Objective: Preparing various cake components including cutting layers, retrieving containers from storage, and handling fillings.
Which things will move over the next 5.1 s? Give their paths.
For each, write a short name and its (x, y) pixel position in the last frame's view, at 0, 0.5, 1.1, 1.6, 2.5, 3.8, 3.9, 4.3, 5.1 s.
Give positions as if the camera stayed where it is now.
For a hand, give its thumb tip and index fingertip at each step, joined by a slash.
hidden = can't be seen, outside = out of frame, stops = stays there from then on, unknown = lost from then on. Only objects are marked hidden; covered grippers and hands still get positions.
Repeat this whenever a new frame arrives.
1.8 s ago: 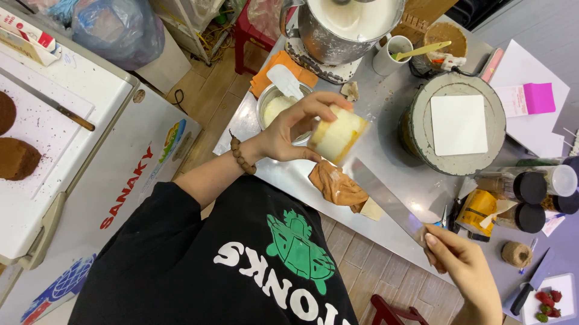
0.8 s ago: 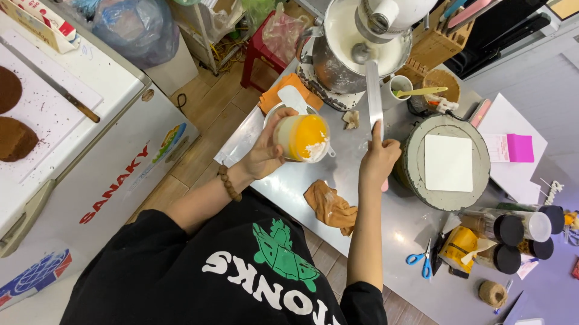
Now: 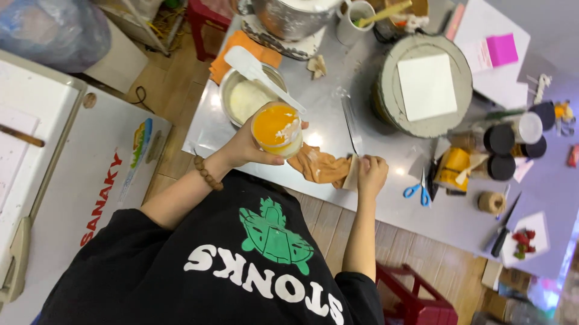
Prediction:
mango dessert cup with cream smear: (277, 130) (307, 167) (318, 189) (321, 189) (325, 186) (302, 160) (307, 163) (320, 170) (327, 172)
pink-handled metal icing spatula: (354, 140) (354, 156) stops
beige paper napkin: (351, 173) (363, 178) (347, 187) (350, 179) (344, 177) (337, 197) (342, 183) (343, 184) (344, 164)
left hand: (280, 162)/(294, 111) (301, 191)/(320, 146) (306, 214)/(330, 177) (311, 211)/(329, 172) (326, 168)/(340, 161) (311, 172)/(308, 137) (317, 173)/(315, 139) (327, 180)/(330, 145) (334, 190)/(339, 148)
right hand: (359, 161)/(366, 155) (371, 178)/(373, 186) (353, 185)/(351, 177) (346, 178)/(354, 171) (337, 173)/(352, 167) (348, 195)/(351, 188) (353, 192)/(356, 183) (351, 180)/(357, 172) (359, 171)/(359, 164)

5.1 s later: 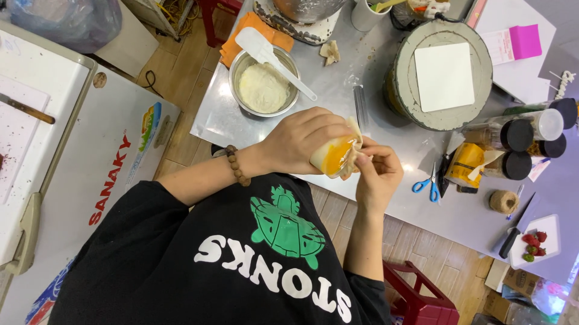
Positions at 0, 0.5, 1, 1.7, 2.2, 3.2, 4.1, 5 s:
mango dessert cup with cream smear: (336, 153) (340, 156) (342, 153) (341, 152) (337, 145) (332, 127) (341, 136) (333, 166)
beige paper napkin: (353, 149) (356, 156) (362, 150) (356, 152) (354, 160) (383, 158) (368, 167) (347, 205)
left hand: (342, 173)/(349, 128) (338, 160)/(354, 135) (346, 162)/(355, 129) (344, 139)/(359, 136) (331, 147)/(350, 126) (308, 133)/(335, 96) (319, 123)/(345, 112) (324, 123)/(338, 174)
right hand: (368, 156)/(369, 149) (363, 153)/(379, 148) (374, 150)/(382, 144) (353, 140)/(355, 142) (363, 145)/(368, 144) (398, 168)/(408, 157) (373, 166)/(389, 164) (336, 191)/(359, 199)

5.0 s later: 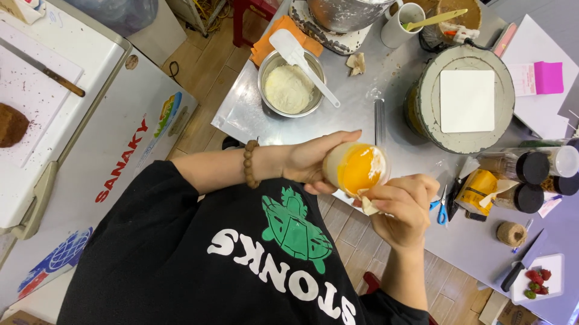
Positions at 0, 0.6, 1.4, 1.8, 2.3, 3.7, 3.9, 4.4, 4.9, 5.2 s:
mango dessert cup with cream smear: (356, 168) (351, 152) (384, 134) (378, 143) (351, 157) (414, 183) (408, 135) (341, 117) stops
beige paper napkin: (371, 205) (434, 170) hidden hidden (402, 141) stops
crumpled orange-brown cloth: (356, 167) (356, 167) (356, 167) (356, 167) (356, 167) (341, 161) (330, 158) (330, 158) (344, 159) (336, 163)
left hand: (353, 125)/(360, 177) (347, 117)/(355, 172) (359, 124)/(380, 117) (355, 127)/(372, 103) (336, 157)/(373, 120) (319, 148)/(326, 142) (299, 153)/(312, 138) (275, 158)/(283, 145) (317, 147)/(312, 147) (320, 159)/(319, 155)
right hand: (357, 192)/(382, 202) (446, 173)/(434, 168) (360, 150)/(407, 119) (352, 150)/(405, 131) (332, 168)/(372, 139) (395, 184)/(440, 178) (387, 140)/(434, 124) (352, 132)/(371, 119) (363, 166)/(372, 171) (348, 170)/(357, 166)

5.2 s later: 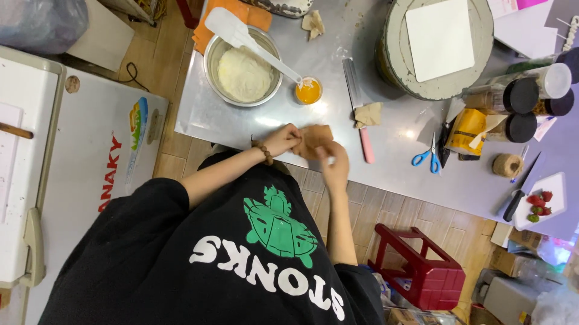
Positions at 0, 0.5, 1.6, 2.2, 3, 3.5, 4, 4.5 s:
pink-handled metal icing spatula: (356, 104) (356, 104) (356, 104) (356, 104) (354, 105) (361, 146) (355, 161) (354, 207)
crumpled orange-brown cloth: (314, 141) (308, 140) (323, 152) (329, 142) (317, 150) (326, 135) (367, 116) (338, 38)
left hand: (297, 139)/(296, 135) (302, 138)/(301, 130) (320, 143)/(324, 140) (326, 157)/(317, 144) (319, 152)/(319, 150) (321, 125)/(325, 122) (374, 111)/(371, 108) (355, 63)/(352, 56)
right hand: (325, 147)/(334, 141) (306, 148)/(321, 125) (325, 152)/(335, 131) (326, 152)/(351, 128) (356, 145)/(369, 122) (355, 173)/(343, 168) (347, 186)/(335, 190) (345, 229)/(334, 232)

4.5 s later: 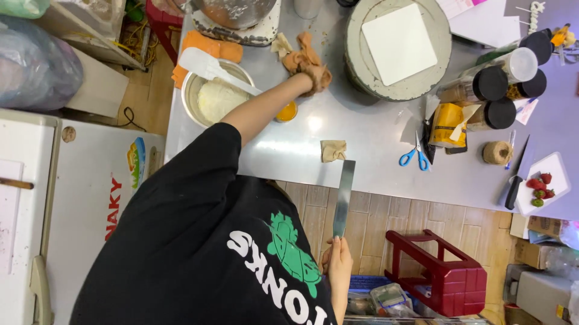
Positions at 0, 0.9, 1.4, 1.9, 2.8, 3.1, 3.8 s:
pink-handled metal icing spatula: (342, 215) (338, 228) (384, 163) (392, 143) stops
beige paper napkin: (333, 151) (333, 151) (333, 151) (353, 131) hidden hidden hidden
crumpled orange-brown cloth: (306, 60) (312, 74) (313, 50) stops
left hand: (326, 79)/(323, 73) (329, 75)/(334, 48) (309, 113)/(310, 86) (257, 181)/(259, 160) (183, 211)/(168, 197) (126, 268)/(104, 255) outside
right hand: (337, 239)/(327, 244) (333, 248)/(324, 251) (369, 182)/(384, 174) (356, 133)/(360, 132) (229, 160)/(238, 138) (138, 211)/(138, 208) (44, 299)/(28, 303)

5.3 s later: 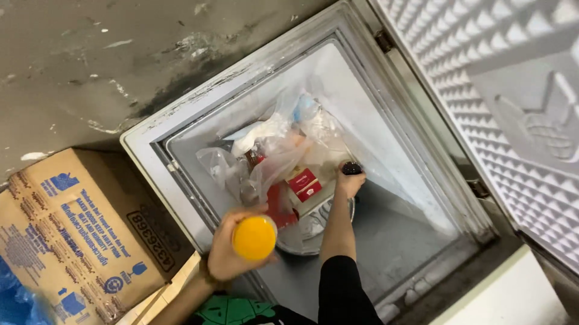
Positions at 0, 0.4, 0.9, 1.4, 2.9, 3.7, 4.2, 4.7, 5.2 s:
smooth-topped mango dessert cup: (254, 237) (247, 266) outside outside outside hidden hidden hidden hidden
dark blueberry dessert cup: (351, 169) (336, 197) outside hidden outside hidden hidden hidden hidden
left hand: (274, 257)/(256, 214) (265, 299)/(248, 250) outside outside outside outside outside outside outside
right hand: (337, 163)/(363, 170) (324, 189)/(349, 198) outside unknown

